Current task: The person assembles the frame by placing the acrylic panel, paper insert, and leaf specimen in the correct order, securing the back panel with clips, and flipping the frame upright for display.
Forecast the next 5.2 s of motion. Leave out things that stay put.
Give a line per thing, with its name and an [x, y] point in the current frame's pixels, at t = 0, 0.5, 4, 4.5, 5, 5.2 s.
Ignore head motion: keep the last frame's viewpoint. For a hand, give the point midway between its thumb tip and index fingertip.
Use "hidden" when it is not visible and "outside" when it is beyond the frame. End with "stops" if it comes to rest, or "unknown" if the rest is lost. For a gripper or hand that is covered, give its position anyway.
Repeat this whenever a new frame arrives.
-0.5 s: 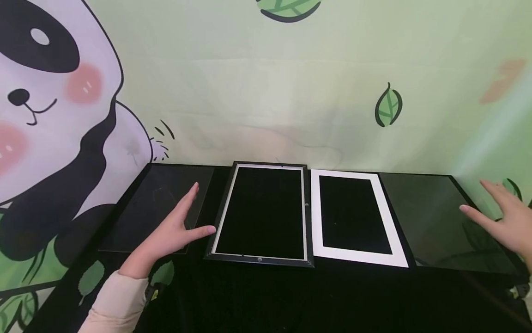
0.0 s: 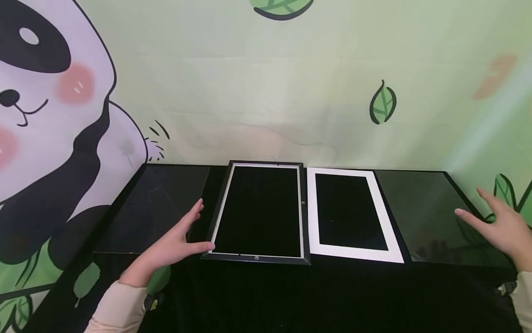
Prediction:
clear acrylic panel: [437, 216] [437, 216] hidden hidden [429, 213] [414, 214]
left hand: [210, 216] [213, 223] [215, 234] stops
right hand: [452, 196] [462, 211] unknown

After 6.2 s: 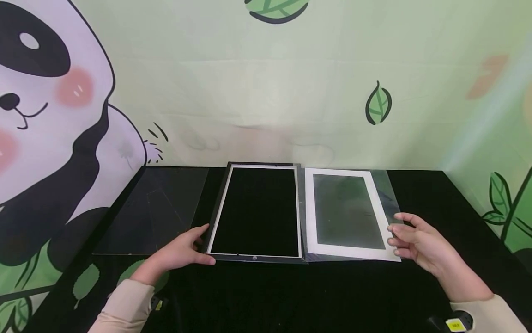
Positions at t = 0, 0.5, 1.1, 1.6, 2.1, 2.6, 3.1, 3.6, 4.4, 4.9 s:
clear acrylic panel: [348, 213] [315, 210] [286, 206] [269, 208] [261, 207] stops
right hand: [379, 216] [346, 216] [318, 215] [303, 216] [293, 216] [288, 215] [287, 215] [287, 216] stops

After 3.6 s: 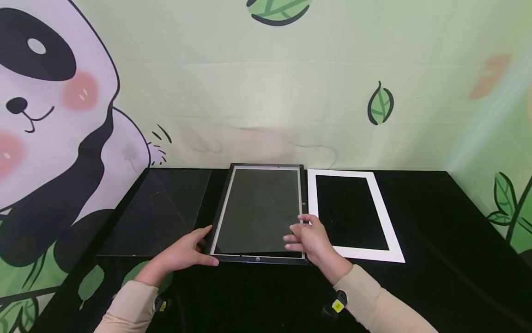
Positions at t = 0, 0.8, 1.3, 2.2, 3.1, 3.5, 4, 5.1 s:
right hand: [289, 217] [288, 219] [288, 220] [291, 224] [294, 230] [294, 231] [294, 231] [299, 228]

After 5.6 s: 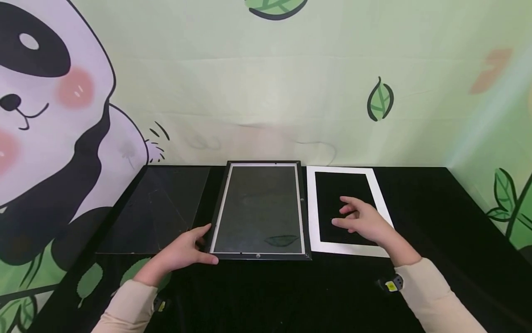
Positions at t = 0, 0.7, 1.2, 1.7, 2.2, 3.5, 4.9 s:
white paper mat insert: [351, 210] [351, 210] [351, 210] [352, 210] [352, 209] [362, 202] [308, 201]
right hand: [328, 206] [378, 218] [381, 227] [381, 229] [381, 228] [393, 221] [342, 218]

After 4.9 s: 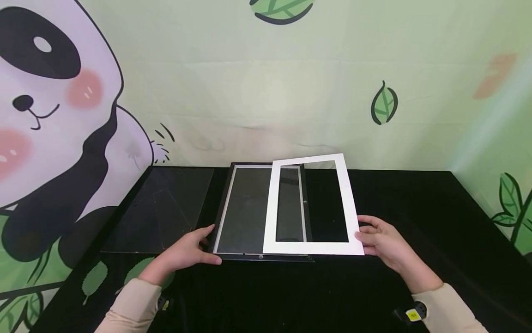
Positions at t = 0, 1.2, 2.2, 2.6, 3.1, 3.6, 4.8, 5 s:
white paper mat insert: [311, 203] [289, 206] [271, 207] [266, 206] stops
right hand: [345, 220] [322, 221] [304, 222] [300, 223] [297, 223] stops

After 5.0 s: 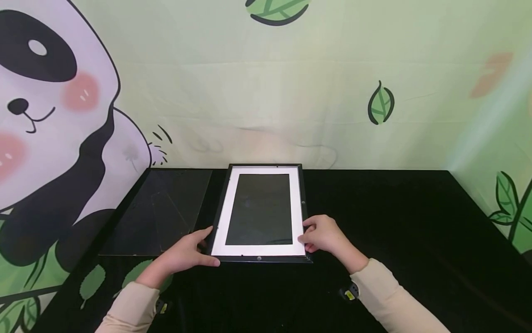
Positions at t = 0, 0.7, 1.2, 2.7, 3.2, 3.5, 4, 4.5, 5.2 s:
left hand: [218, 238] [217, 238] [217, 238] [162, 277] [163, 282] [160, 287] [155, 297] [154, 297] [149, 291]

